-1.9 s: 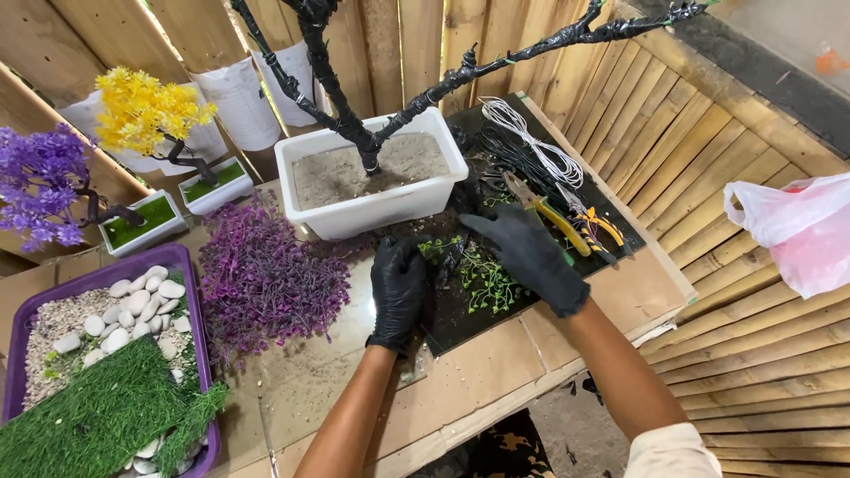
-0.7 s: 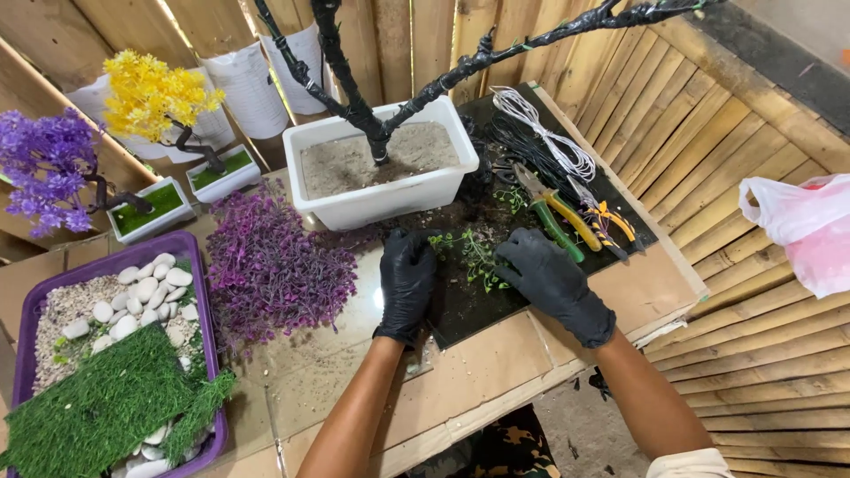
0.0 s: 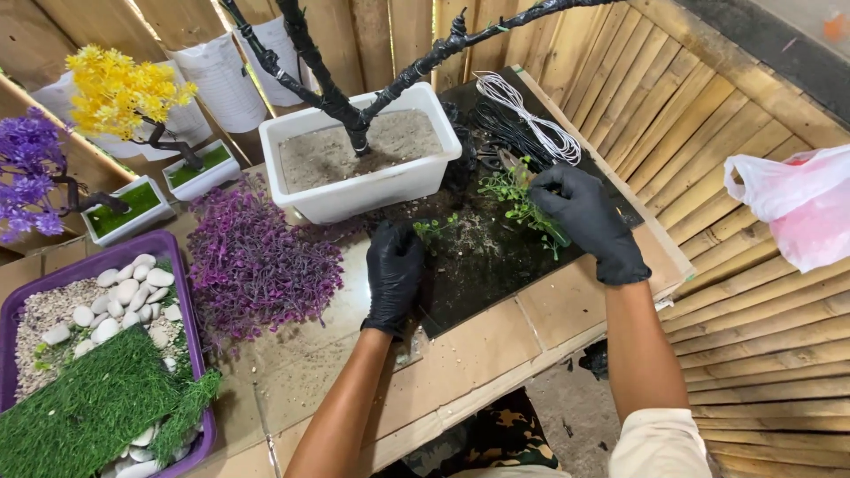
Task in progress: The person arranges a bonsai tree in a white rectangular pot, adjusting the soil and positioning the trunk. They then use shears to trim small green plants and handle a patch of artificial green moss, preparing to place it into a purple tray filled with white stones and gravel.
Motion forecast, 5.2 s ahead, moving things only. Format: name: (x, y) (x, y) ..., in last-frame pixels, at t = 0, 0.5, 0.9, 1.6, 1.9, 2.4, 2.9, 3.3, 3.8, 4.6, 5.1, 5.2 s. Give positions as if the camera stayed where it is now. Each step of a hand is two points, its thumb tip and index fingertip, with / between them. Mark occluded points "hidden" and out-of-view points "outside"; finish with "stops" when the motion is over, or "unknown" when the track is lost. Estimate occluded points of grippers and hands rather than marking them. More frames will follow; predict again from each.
left hand: (415, 239)/(415, 237) (442, 237)/(436, 241) (523, 214)/(502, 188) (341, 389)/(319, 346) (350, 380)/(331, 343) (349, 382)/(330, 349) (345, 375)/(321, 343) (294, 346)/(294, 331) (339, 281)/(311, 245) (343, 278)/(310, 249) (347, 275)/(313, 247) (350, 269)/(315, 239)
right hand: (528, 201)/(528, 191) (531, 195)/(538, 172) (557, 216)/(569, 189) (528, 244)/(528, 233) (467, 264)/(459, 251) (470, 297)/(449, 275) (470, 278)/(446, 268) (470, 284)/(442, 269) (450, 285)/(442, 259) (452, 281)/(444, 262) (454, 276)/(452, 267) (449, 278)/(451, 269)

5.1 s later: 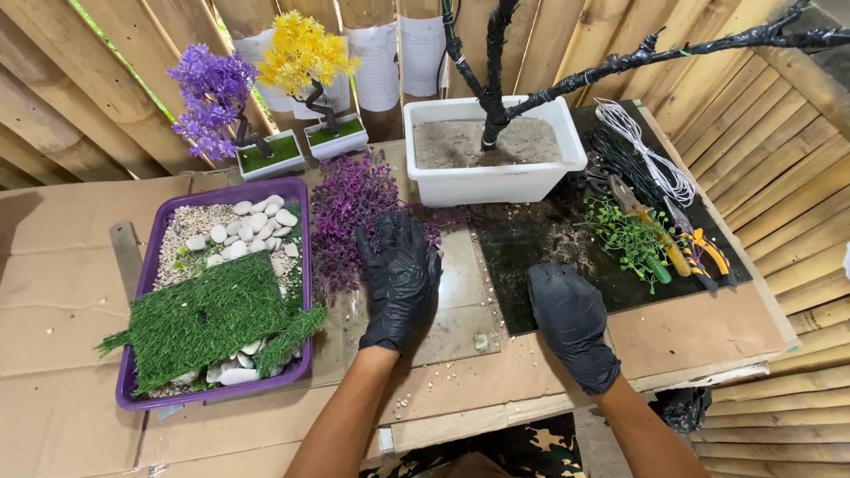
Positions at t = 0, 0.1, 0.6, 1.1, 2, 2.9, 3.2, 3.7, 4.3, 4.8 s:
artificial grass patch: (206, 316) (206, 316) (206, 316) (206, 316) (206, 316) (224, 310) (219, 316) (219, 287) (250, 287) (256, 301)
left hand: (446, 256)/(423, 223) (450, 251)/(426, 217) (448, 265)/(434, 222) (429, 267)/(410, 212) (233, 331)/(205, 290) (210, 322)/(209, 302) (214, 327)/(213, 302) (180, 313)/(174, 288) (219, 308)/(212, 299) (139, 338)/(99, 323)
right hand: (537, 286)/(537, 277) (531, 286)/(536, 278) (524, 283)/(533, 266) (457, 257)/(456, 238) (444, 276)/(432, 227) (513, 291)/(499, 259) (532, 291)/(521, 261) (524, 295)/(509, 274) (329, 318)/(325, 275) (306, 277)/(317, 241)

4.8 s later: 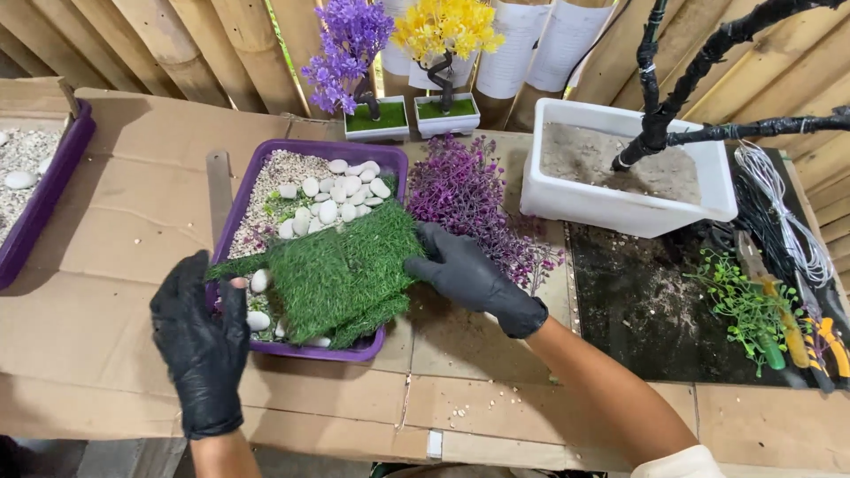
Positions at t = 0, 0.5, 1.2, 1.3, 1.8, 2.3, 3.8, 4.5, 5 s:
purple tray of white stones and gravel: (309, 248) (309, 253) (306, 250) (306, 254) (306, 283) (507, 369) (537, 350) (601, 348) (601, 348)
artificial grass patch: (343, 270) (334, 276) (331, 265) (333, 270) (388, 324) (582, 412) (592, 326) (660, 307) (688, 274)
left hand: (236, 280)/(203, 256) (221, 262)/(183, 247) (226, 243)/(218, 280) (218, 249)/(216, 281) (208, 340)/(198, 344) (396, 401)/(383, 398) unknown
right hand: (403, 262)/(416, 224) (382, 270)/(402, 222) (374, 255)/(399, 213) (375, 253)/(398, 211) (421, 284)/(426, 233) (633, 375)/(636, 326) (598, 277)/(594, 246) (683, 259)/(679, 236) (685, 244)/(691, 214)

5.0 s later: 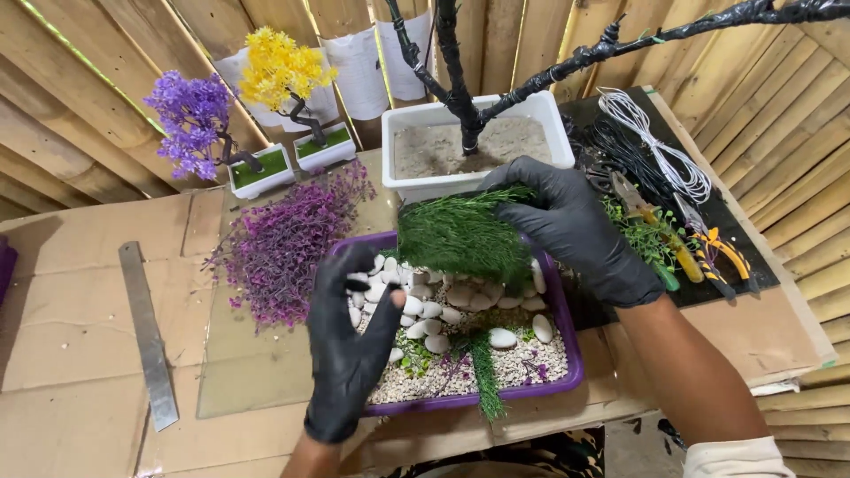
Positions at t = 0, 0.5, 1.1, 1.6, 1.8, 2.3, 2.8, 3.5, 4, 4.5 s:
artificial grass patch: (465, 236) (431, 216) (448, 239) (424, 193) (431, 179) (410, 198) (436, 194) (449, 172) (409, 201) (401, 234)
left hand: (413, 297)/(379, 258) (413, 217)/(393, 193) (417, 227)/(387, 197) (352, 213)/(338, 200) (381, 185)/(363, 171) (364, 186)/(361, 137) (415, 181)/(405, 168) (414, 148)/(408, 154) (363, 204)/(361, 191) (393, 257)/(377, 243)
right hand: (489, 206)/(484, 180) (454, 222)/(446, 186) (459, 240)/(448, 183) (477, 174)/(494, 119) (483, 158)/(511, 101) (438, 179)/(484, 124) (424, 190)/(454, 123) (438, 198)/(478, 93) (427, 218)/(425, 125) (431, 230)/(420, 168)

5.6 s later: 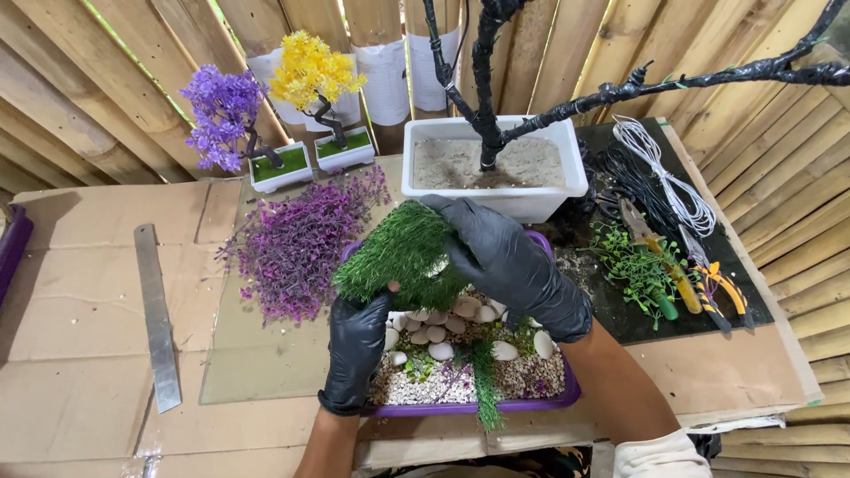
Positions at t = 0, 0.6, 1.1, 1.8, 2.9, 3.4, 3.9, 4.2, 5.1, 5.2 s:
artificial grass patch: (405, 255) (396, 267) (404, 255) (404, 252) (401, 275) (410, 290) (426, 302) (445, 244) (429, 253) (430, 253)
left hand: (386, 310)/(403, 276) (413, 280)/(380, 248) (345, 272)/(369, 250) (407, 287)/(369, 248) (397, 286)/(373, 263) (369, 263)/(373, 273) (402, 284)/(401, 277) (426, 307)/(412, 288) (398, 288)/(392, 280) (397, 289)/(391, 280)
right hand: (441, 238)/(425, 195) (430, 255)/(411, 209) (431, 248)/(429, 212) (421, 241)/(419, 181) (406, 282)/(412, 232) (417, 261)/(417, 242) (404, 267)/(410, 244) (488, 182)/(489, 170) (450, 223)/(446, 177) (456, 216)/(454, 166)

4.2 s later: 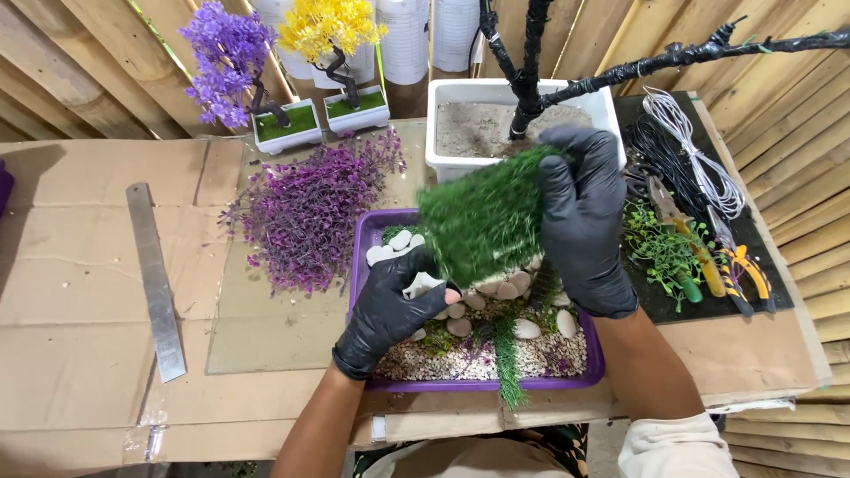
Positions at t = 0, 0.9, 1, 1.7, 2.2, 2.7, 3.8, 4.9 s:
artificial grass patch: (489, 219) (461, 228) (462, 228) (419, 231) (420, 231) (435, 237) (440, 225) (411, 198)
left hand: (456, 285)/(439, 265) (420, 263)/(413, 255) (420, 264)/(412, 254) (415, 265)/(399, 240) (416, 254)/(404, 235) (413, 248)/(404, 231) (419, 278)/(406, 244) (414, 247)/(402, 257)
right hand: (545, 152)/(544, 139) (495, 196)/(494, 144) (500, 188)/(504, 133) (451, 241)/(454, 233) (448, 240)/(466, 244) (495, 206)/(497, 207) (519, 236)/(517, 164) (467, 213)/(467, 186)

